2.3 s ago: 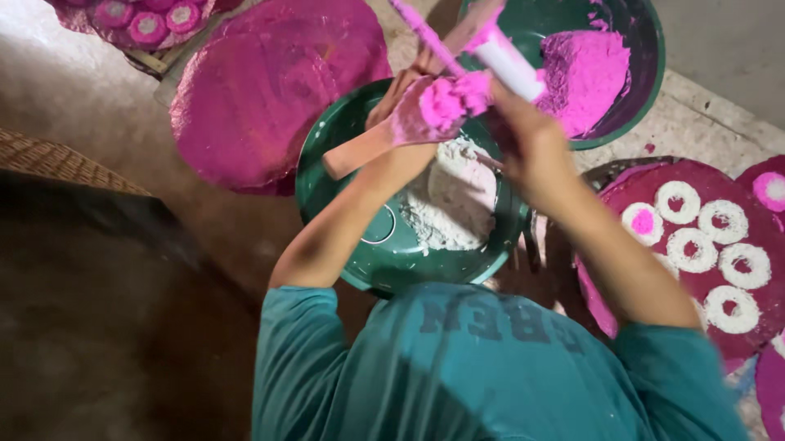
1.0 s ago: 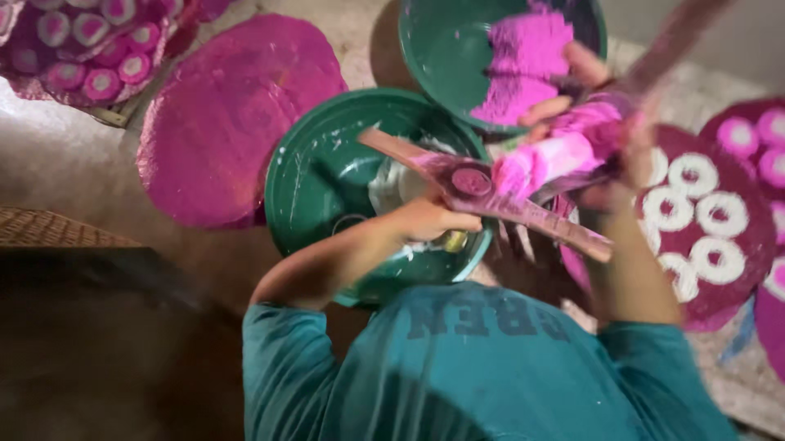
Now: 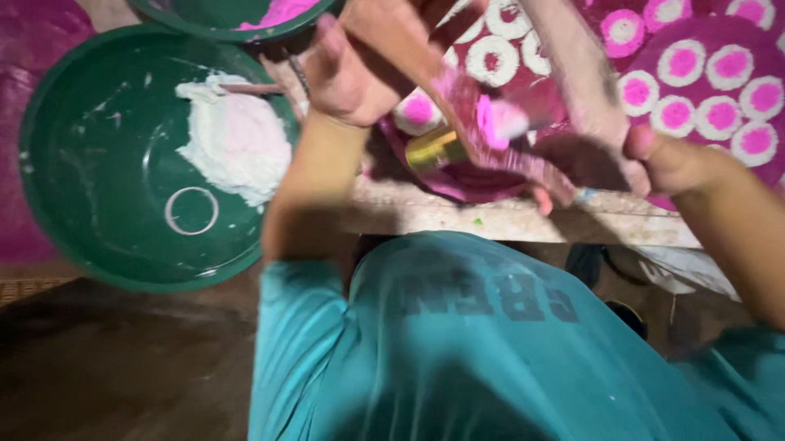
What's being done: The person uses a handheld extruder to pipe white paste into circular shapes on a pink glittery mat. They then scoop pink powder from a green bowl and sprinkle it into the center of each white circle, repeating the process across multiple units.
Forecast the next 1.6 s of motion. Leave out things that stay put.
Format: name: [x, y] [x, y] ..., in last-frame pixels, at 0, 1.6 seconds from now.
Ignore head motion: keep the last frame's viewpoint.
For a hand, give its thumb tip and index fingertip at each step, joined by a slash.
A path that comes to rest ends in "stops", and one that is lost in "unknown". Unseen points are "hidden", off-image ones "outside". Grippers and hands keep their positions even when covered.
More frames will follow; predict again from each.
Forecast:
wooden extruder with pink paste: [503, 123] [596, 100]
left hand: [345, 50]/[421, 1] [495, 26]/[534, 1]
right hand: [628, 139]/[525, 167] [683, 106]/[615, 154]

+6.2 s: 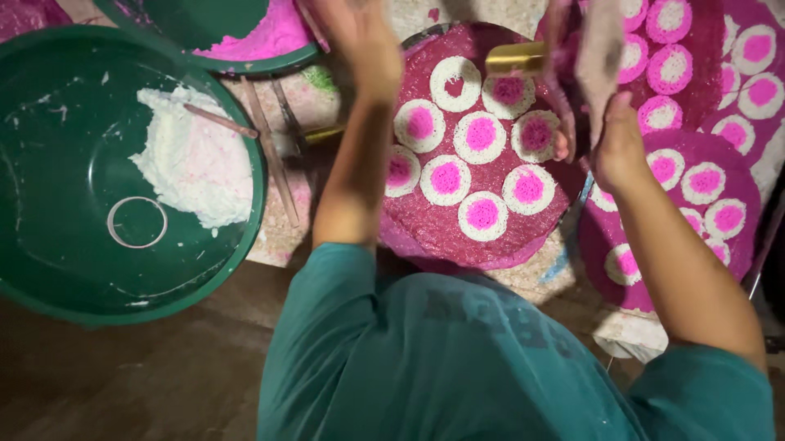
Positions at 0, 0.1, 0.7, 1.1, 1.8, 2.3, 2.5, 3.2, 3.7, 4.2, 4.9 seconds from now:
wooden extruder with pink paste: [570, 61] [513, 67] [480, 47] outside outside outside outside outside stops
dark pink mat with nine paste circles: [476, 147] [476, 147] [476, 147] [476, 147] [476, 147] [481, 147] [481, 145] [559, 171] [649, 276] [640, 253] [615, 251]
right hand: [634, 84]/[565, 107] [580, 73]/[536, 117] [514, 56]/[521, 95] [529, 10]/[514, 41] [475, 3]/outside [573, 153]/[585, 141] [566, 149]/[583, 140] [660, 192]/[661, 193] [692, 356]/[694, 356] [674, 283]/[689, 281] [297, 205]/[313, 142]

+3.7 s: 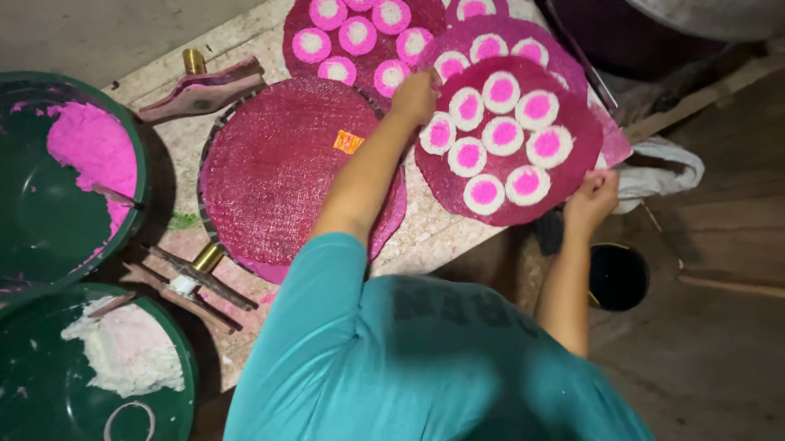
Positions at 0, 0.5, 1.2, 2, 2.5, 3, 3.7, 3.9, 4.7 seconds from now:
wooden extruder with white paste: [190, 282] [190, 282] [191, 289] [192, 291] [322, 163] [492, 107] [517, 85] [507, 91] [397, 117]
white plastic ring mold: [129, 424] [129, 424] [129, 424] [151, 429] [124, 398] [259, 206] [247, 271] stops
dark pink mat with nine paste circles: [507, 141] [483, 132] [461, 158] stops
small orange wrapper: [348, 142] [348, 142] [348, 142] [348, 142] [348, 142] [348, 142] [310, 118] [225, 180] [202, 373]
left hand: [435, 92]/[436, 83] [277, 173]/[263, 155] [238, 357]/[208, 352] [170, 429]/[172, 425] [105, 414]/[86, 386] [270, 193]/[253, 175] [309, 120]/[308, 120] [225, 188]/[220, 180] [284, 187]/[260, 180]
right hand: [597, 165]/[598, 165] [526, 128]/[532, 118] [219, 329]/[184, 280] [225, 318]/[203, 309] [373, 247]/[341, 224] [505, 186]/[496, 131] [510, 173]/[505, 129] [503, 174]/[502, 126] [423, 206]/[402, 166]

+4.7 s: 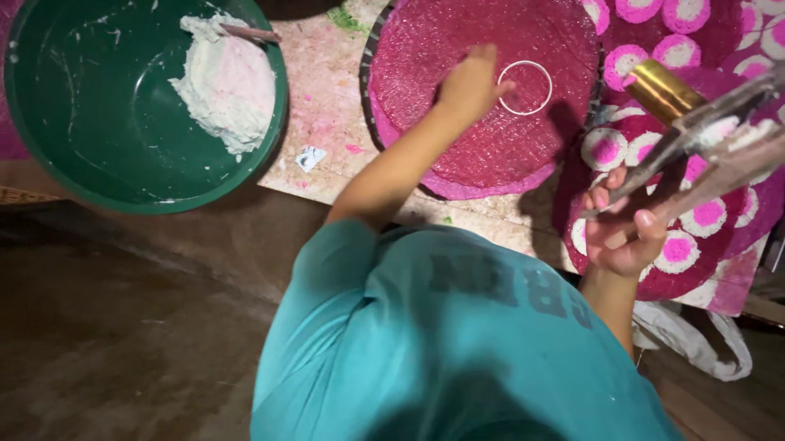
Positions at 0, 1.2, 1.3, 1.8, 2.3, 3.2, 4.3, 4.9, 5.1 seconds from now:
wooden extruder with white paste: [711, 132] [483, 92] [479, 86] [454, 94] [441, 81] [630, 99] [180, 233] [13, 66] [14, 66]
wooden stick with white paste: [249, 33] [249, 33] [249, 33] [249, 33] [249, 33] [249, 33] [249, 33] outside outside
white plastic ring mold: [524, 87] [524, 87] [524, 87] [524, 87] [524, 87] [442, 111] outside stops
left hand: [503, 81]/[490, 53] [379, 13]/[407, 20] [373, 12]/[398, 29] [366, 29]/[386, 46] unknown
right hand: [648, 219]/[663, 173] [533, 91]/[528, 142] [520, 89]/[530, 139] [490, 101]/[510, 134] [472, 95]/[489, 117] [669, 152]/[593, 155] [239, 226]/[248, 198] [184, 7]/outside outside

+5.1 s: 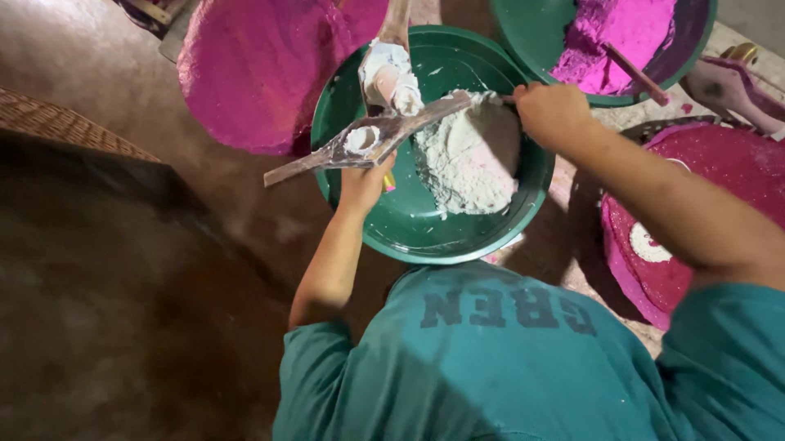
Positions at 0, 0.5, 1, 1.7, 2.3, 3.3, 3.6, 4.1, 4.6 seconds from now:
wooden extruder with white paste: [374, 120] [363, 112] [434, 140] [414, 130] [417, 123] [346, 62] [509, 134] [617, 267] [686, 249]
wooden stick with white paste: [505, 99] [528, 151] [475, 142] [473, 146] [471, 140] [468, 124] [481, 127] [503, 134] [503, 134]
left hand: [393, 153]/[389, 140] [388, 137]/[375, 115] [445, 160]/[451, 124] [415, 145]/[406, 108] [419, 138]/[410, 102] [377, 76]/[344, 52] [487, 183]/[502, 174] [596, 275]/[595, 248] [646, 262]/[663, 222]
right hand: [527, 112]/[527, 102] [539, 161]/[520, 150] [511, 153]/[491, 139] [536, 166]/[514, 145] [531, 171]/[495, 137] [505, 152]/[490, 124] [619, 104]/[619, 36] [663, 302]/[745, 284] [769, 344]/[686, 283]

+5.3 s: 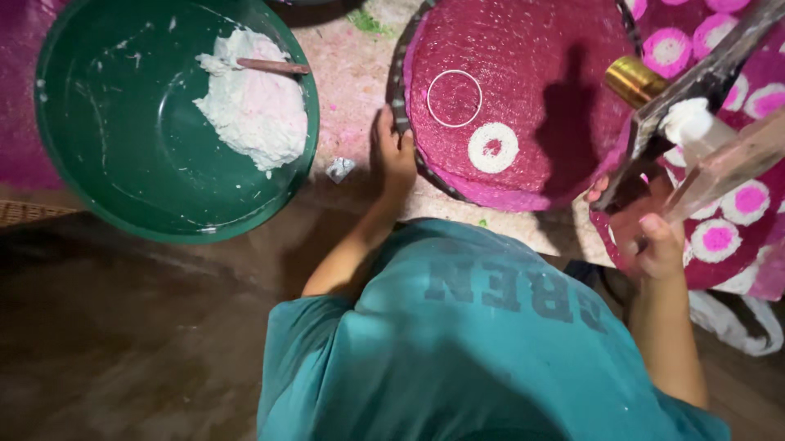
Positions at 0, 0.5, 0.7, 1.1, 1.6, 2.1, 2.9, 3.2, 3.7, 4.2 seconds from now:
wooden extruder with white paste: [687, 123] [659, 147] [561, 153] [532, 135] [511, 117] [491, 108] [648, 138] [660, 156] [663, 167] [611, 158]
white plastic ring mold: [454, 98] [469, 135] [466, 140] [466, 140] [466, 140] [466, 140] [467, 134] [489, 72] [483, 104] [477, 125]
round woven tray with pink mats: [515, 88] [527, 112] [527, 112] [527, 112] [527, 112] [527, 112] [527, 112] [527, 112] [541, 118] [534, 124]
left hand: [409, 129]/[391, 101] [466, 165]/[467, 148] [470, 122]/[473, 73] [443, 46]/[475, 41] [420, 45]/[442, 56] [401, 30]/[443, 44] [471, 166]/[469, 87] [476, 82]/[459, 22] [439, 128]/[458, 105] [462, 146]/[471, 129]
right hand: [649, 221]/[640, 192] [644, 243]/[616, 190] [613, 226]/[552, 207] [600, 149]/[573, 175] [555, 127]/[556, 175] [529, 128]/[538, 158] [703, 198]/[623, 184] [703, 219]/[622, 194] [702, 235]/[627, 205] [660, 212]/[587, 190]

